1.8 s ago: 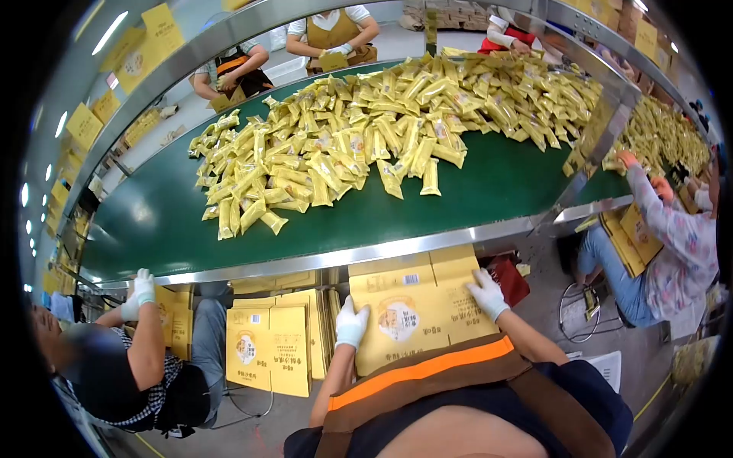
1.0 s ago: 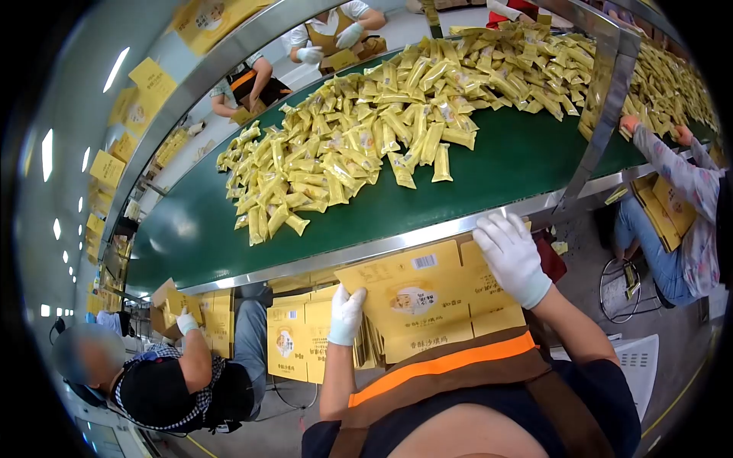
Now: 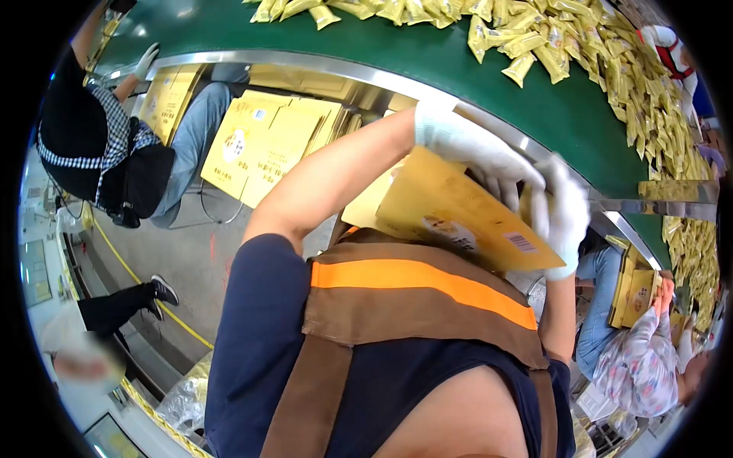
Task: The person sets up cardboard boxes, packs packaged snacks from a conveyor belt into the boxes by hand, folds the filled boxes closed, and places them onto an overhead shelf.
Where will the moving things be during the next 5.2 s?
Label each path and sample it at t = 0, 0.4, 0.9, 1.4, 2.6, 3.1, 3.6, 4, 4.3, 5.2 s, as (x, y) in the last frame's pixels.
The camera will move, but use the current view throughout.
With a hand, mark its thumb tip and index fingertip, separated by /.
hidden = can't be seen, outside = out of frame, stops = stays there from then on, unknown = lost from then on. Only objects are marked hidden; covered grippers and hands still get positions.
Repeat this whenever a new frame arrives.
yellow cardboard box: (470, 215) (465, 190) (488, 182) (457, 180) (469, 185) stops
bunch of yellow snack packets: hidden hidden hidden hidden hidden (562, 107) (587, 105) (541, 67) (591, 142) (559, 96)
bunch of yellow snack packets: hidden hidden hidden hidden hidden (449, 9) (474, 48) (471, 46) (453, 53) (457, 76)
left hand: (520, 196)/(543, 195) (492, 176)/(503, 125) (422, 168)/(423, 147) (444, 153)/(455, 128) (397, 9)/outside (453, 36)/(458, 10) (464, 59)/(480, 31) (457, 61)/(477, 25) (453, 63)/(447, 36) (456, 93)/(452, 54)
right hand: (531, 193)/(538, 165) (557, 202)/(553, 186) (511, 204)/(533, 155) (479, 210)/(479, 200) outside (573, 68)/(569, 48) (583, 115)/(588, 104) (551, 88)/(550, 76) (590, 151)/(598, 146) (557, 91)/(569, 92)

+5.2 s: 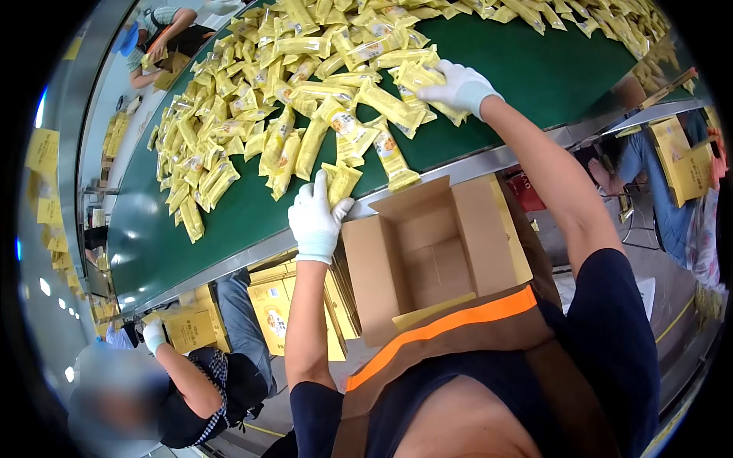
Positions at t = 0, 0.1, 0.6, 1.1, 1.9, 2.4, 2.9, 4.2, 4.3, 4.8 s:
bunch of yellow snack packets: (433, 89) (442, 91) (476, 89) (393, 95) (471, 108) (497, 103) (449, 280) (469, 270) stops
bunch of yellow snack packets: (338, 185) (328, 188) (349, 163) (361, 153) (355, 136) (346, 167) (384, 188) (457, 223) stops
bunch of yellow snack packets: hidden hidden hidden hidden hidden hidden hidden (326, 97) (359, 84) (457, 124)
bunch of yellow snack packets: hidden hidden hidden hidden hidden hidden hidden (310, 130) (330, 125) (349, 115)
left hand: (350, 202)/(317, 172) (342, 201)/(301, 170) (358, 181)/(334, 138) (383, 175)/(346, 138) (373, 154)/(335, 119) (363, 197)/(310, 153) (399, 244)/(351, 156) (336, 154)/(308, 123) (358, 158)/(329, 121) (360, 140)/(339, 109)
right hand: (424, 92)/(440, 68) (439, 100)/(448, 68) (466, 93)/(472, 85) (379, 101)/(401, 68) (485, 131)/(466, 85) (504, 128)/(486, 74) (458, 289)/(433, 275) (335, 119)/(319, 99) (374, 109)/(354, 99) (490, 134)/(468, 117)

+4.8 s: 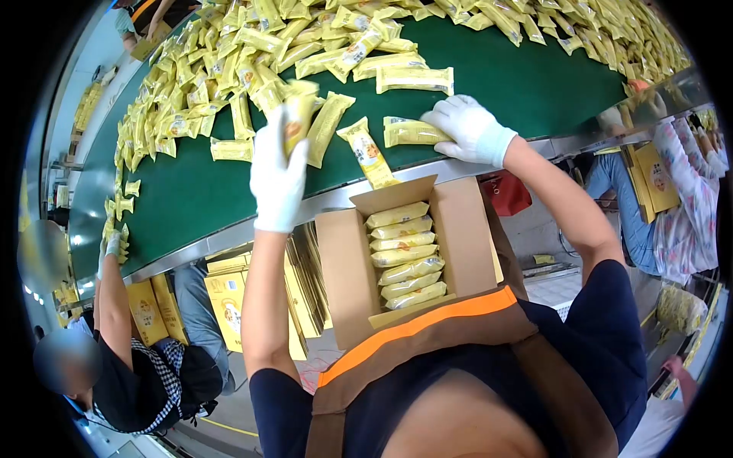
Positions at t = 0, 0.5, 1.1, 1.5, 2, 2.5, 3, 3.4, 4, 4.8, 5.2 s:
bunch of yellow snack packets: (412, 132) (397, 81) (404, 87) (370, 102) (399, 86) (416, 94) (349, 84) (400, 95) (475, 103) (404, 286) (422, 294)
bunch of yellow snack packets: (295, 117) (297, 138) (311, 149) (308, 125) (310, 128) (271, 90) (295, 142) (301, 140) (274, 210) (422, 228) (422, 233)
left hand: (304, 144)/(286, 110) (300, 163)/(287, 128) (317, 173)/(295, 133) (309, 156)/(292, 109) (319, 160)/(293, 111) (290, 88)/(250, 82) (299, 177)/(282, 119) (306, 177)/(276, 112) (229, 259)/(273, 170) (417, 262)/(422, 189) (424, 244)/(434, 204)
right hand: (446, 146)/(424, 126) (407, 84)/(416, 62) (408, 103)/(408, 75) (380, 114)/(377, 88) (408, 112)/(398, 75) (415, 112)/(412, 75) (353, 99)/(332, 66) (408, 116)/(390, 72) (524, 83)/(463, 79) (425, 311)/(398, 287) (457, 315)/(445, 302)

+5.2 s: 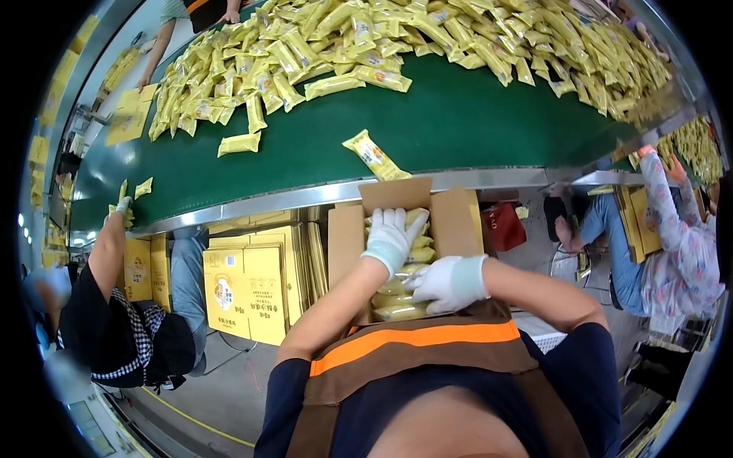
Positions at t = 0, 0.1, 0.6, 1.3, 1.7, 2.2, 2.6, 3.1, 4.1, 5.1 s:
yellow cardboard box: hidden hidden hidden hidden hidden hidden hidden (442, 252) (442, 252) (426, 253)
pair of yellow snack packets: (357, 81) (357, 81) (346, 78) (425, 110) (431, 120) (392, 278) (405, 286) (401, 272) hidden hidden
pair of yellow snack packets: (239, 144) (239, 144) (249, 145) (377, 141) (357, 162) (379, 159) (427, 224) (410, 228) hidden hidden
left hand: (407, 248)/(421, 213) (416, 242)/(428, 211) (256, 138)/(244, 132) (363, 157)/(367, 130) (342, 177)/(343, 151) (388, 181)/(392, 153) (414, 241)/(424, 204) (389, 228)/(386, 197) (408, 250)/(401, 227) (378, 280)/(346, 260)
right hand: (428, 310)/(418, 299) (425, 272)/(412, 264) (365, 87)/(362, 64) (453, 87)/(451, 79) (438, 132)/(429, 108) (408, 292)/(392, 284) (417, 294)/(402, 279) (445, 263)/(440, 257) unknown

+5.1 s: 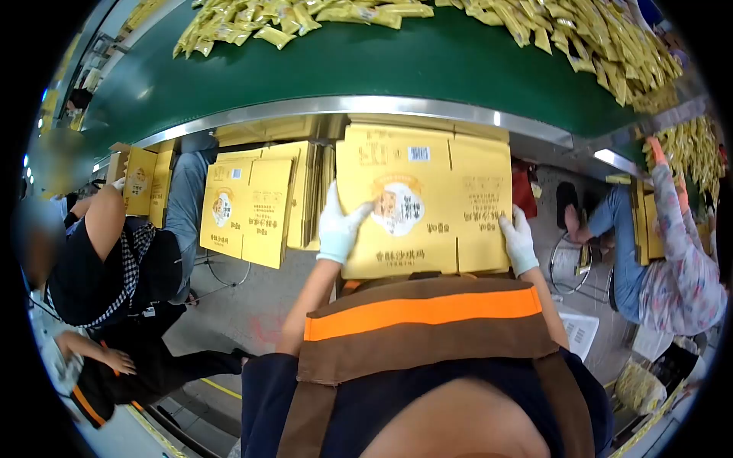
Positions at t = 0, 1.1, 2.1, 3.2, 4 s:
yellow cardboard box: (424, 206) (415, 200) (442, 212) (432, 174) (486, 180)
left hand: (372, 204)/(343, 181) (352, 187)/(349, 159) (492, 195)/(489, 138) (430, 193)/(432, 145) (404, 70)/(389, 33)
right hand: (499, 217)/(504, 204) (561, 192)/(569, 178) (519, 196)/(507, 181) (458, 248)/(459, 222) (577, 36)/(578, 25)

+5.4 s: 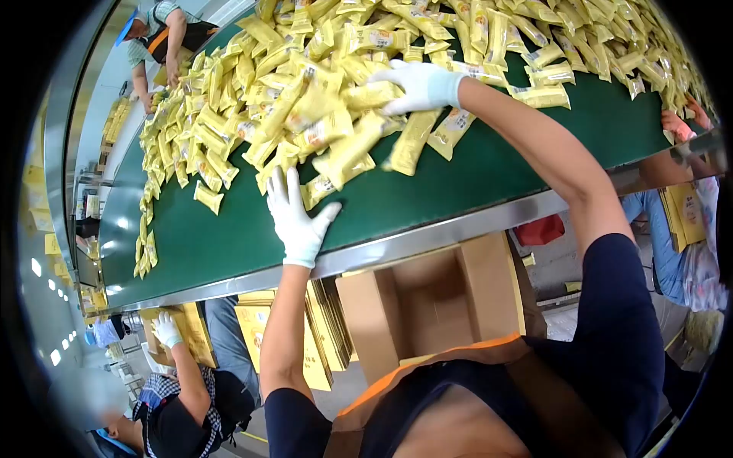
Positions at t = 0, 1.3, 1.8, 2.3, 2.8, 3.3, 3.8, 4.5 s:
bunch of yellow snack packets: (372, 94) (431, 194) (406, 144) (487, 166) (439, 59) (451, 113) (499, 172) (492, 165)
bunch of yellow snack packets: (289, 177) (356, 199) (361, 207) (331, 190) (377, 202) (379, 209) (361, 194) (344, 197)
left hand: (341, 205)/(294, 168) (347, 225)/(332, 201) (358, 224)/(340, 205) (330, 176)/(328, 166) (377, 234)/(359, 188) (381, 239)/(359, 198) (374, 226)/(336, 170) (361, 221)/(317, 169)
right hand: (388, 112)/(373, 78) (442, 205)/(446, 171) (434, 167)/(415, 127) (495, 198)/(490, 146) (439, 76)/(432, 43) (452, 136)/(440, 86) (510, 203)/(497, 144) (490, 187)/(479, 126)

